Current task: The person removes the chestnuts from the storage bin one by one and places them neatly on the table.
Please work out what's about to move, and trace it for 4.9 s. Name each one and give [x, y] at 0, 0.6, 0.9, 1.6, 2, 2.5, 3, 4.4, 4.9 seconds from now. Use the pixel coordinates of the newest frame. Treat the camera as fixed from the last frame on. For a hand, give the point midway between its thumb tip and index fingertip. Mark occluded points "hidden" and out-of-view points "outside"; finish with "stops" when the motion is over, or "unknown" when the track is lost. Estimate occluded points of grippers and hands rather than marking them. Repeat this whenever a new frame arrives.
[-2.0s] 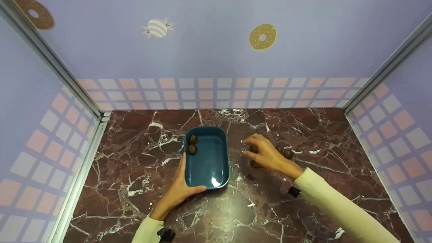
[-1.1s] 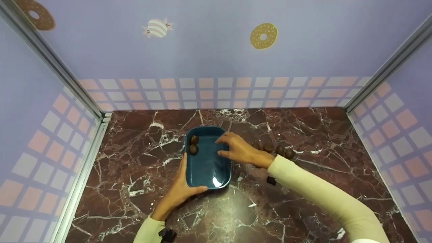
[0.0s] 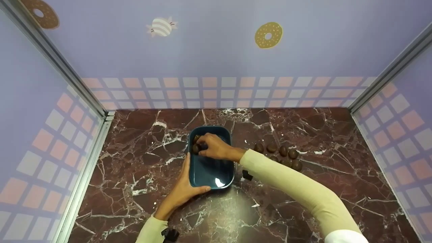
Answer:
brown chestnut: [196, 148] [195, 148] [195, 149] [194, 150] [195, 150] [208, 150] [224, 155] [255, 174] [261, 176]
right hand: [196, 146] [193, 148] [194, 148] [193, 148] [193, 149] [205, 149] [220, 154] [252, 172] [258, 174]

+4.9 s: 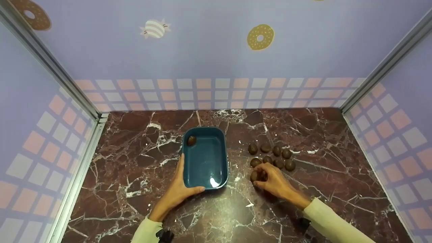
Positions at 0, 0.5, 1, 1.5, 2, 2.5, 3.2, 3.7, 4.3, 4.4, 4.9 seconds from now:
right hand: [252, 174] [252, 175] [250, 161] [233, 151] [219, 148] [211, 148] [201, 145] [192, 145] [187, 141] stops

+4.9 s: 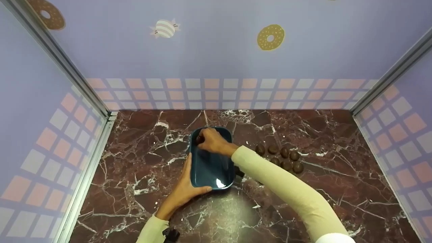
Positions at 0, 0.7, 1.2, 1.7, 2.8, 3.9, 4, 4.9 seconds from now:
brown chestnut: [199, 140] [198, 147] [197, 156] [204, 156] [238, 153] [264, 155] [265, 156] [276, 170]
right hand: [196, 141] [195, 148] [194, 158] [200, 157] [234, 152] [260, 153] [262, 154] [272, 167]

